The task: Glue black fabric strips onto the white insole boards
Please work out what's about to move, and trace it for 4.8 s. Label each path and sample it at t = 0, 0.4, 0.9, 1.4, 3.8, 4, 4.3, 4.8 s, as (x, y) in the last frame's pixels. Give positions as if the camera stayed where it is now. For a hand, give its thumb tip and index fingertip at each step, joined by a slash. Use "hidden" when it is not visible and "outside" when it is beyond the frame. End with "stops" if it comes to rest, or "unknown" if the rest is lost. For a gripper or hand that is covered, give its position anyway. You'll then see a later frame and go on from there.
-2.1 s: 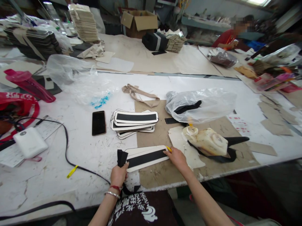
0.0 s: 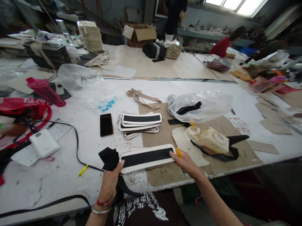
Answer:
white insole board with black strip: (147, 157) (146, 159) (143, 132) (143, 119) stops
yellow-handled glue brush: (179, 154) (180, 159) (174, 138) (173, 122) (207, 131) (209, 133) (213, 139) (179, 149)
bundle of black fabric strips: (112, 169) (112, 170) (110, 144) (117, 151) hidden hidden hidden (130, 153)
left hand: (124, 160)/(116, 152) (123, 161)/(121, 158) (118, 133)/(118, 135) (125, 149)/(121, 151) unknown
right hand: (170, 152)/(174, 158) (171, 152)/(174, 157) (168, 128)/(170, 134) (168, 120)/(171, 125) (205, 128)/(204, 130) (206, 130)/(205, 132) (209, 134)/(208, 136) (183, 145)/(180, 145)

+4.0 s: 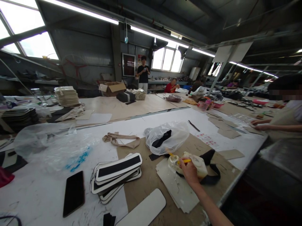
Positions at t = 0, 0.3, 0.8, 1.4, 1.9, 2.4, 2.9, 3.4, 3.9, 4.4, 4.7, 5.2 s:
yellow-handled glue brush: (184, 161) (189, 167) (162, 194) (144, 221) (141, 220) (159, 207) (169, 199) (165, 207) outside (152, 214) (128, 219) (134, 210)
right hand: (181, 159)/(181, 161) (183, 163)/(184, 165) (163, 187)/(163, 187) (143, 218)/(144, 217) (145, 219)/(143, 215) (158, 210)/(156, 209) (167, 198)/(167, 197) (163, 209)/(160, 204) outside/(143, 225) (150, 210)/(148, 213) outside (124, 212)/(129, 218)

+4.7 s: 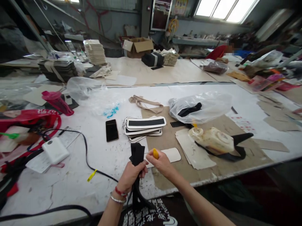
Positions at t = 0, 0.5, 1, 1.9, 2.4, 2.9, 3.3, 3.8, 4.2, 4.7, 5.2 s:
yellow-handled glue brush: (155, 154) (161, 150) (197, 142) (148, 160) (150, 158) (178, 150) (178, 150) (177, 150) (185, 149) (182, 150) (181, 150)
bundle of black fabric strips: (137, 164) (139, 165) (131, 168) (134, 163) (135, 160) stops
black fabric strip: hidden (147, 156) (194, 169) (165, 171) (159, 165) (158, 159) stops
left hand: (147, 160)/(147, 169) (151, 161)/(151, 163) (142, 170)/(140, 174) (141, 164)/(141, 166) (142, 161)/(142, 168) stops
right hand: (148, 155)/(150, 158) (153, 149)/(156, 154) (183, 144)/(187, 147) (147, 160)/(149, 161) (151, 160)/(153, 158) (176, 151)/(178, 153) (175, 151)/(177, 153) (175, 151)/(178, 153) (183, 149)/(185, 152) (177, 152)/(179, 154) (176, 152)/(178, 154)

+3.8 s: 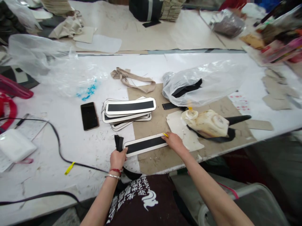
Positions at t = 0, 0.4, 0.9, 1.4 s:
yellow-handled glue brush: (166, 135) (174, 135) (170, 136) (169, 135)
right hand: (163, 137)/(166, 138) (172, 134)/(174, 137) (165, 138)/(167, 139) (165, 138)/(166, 139)

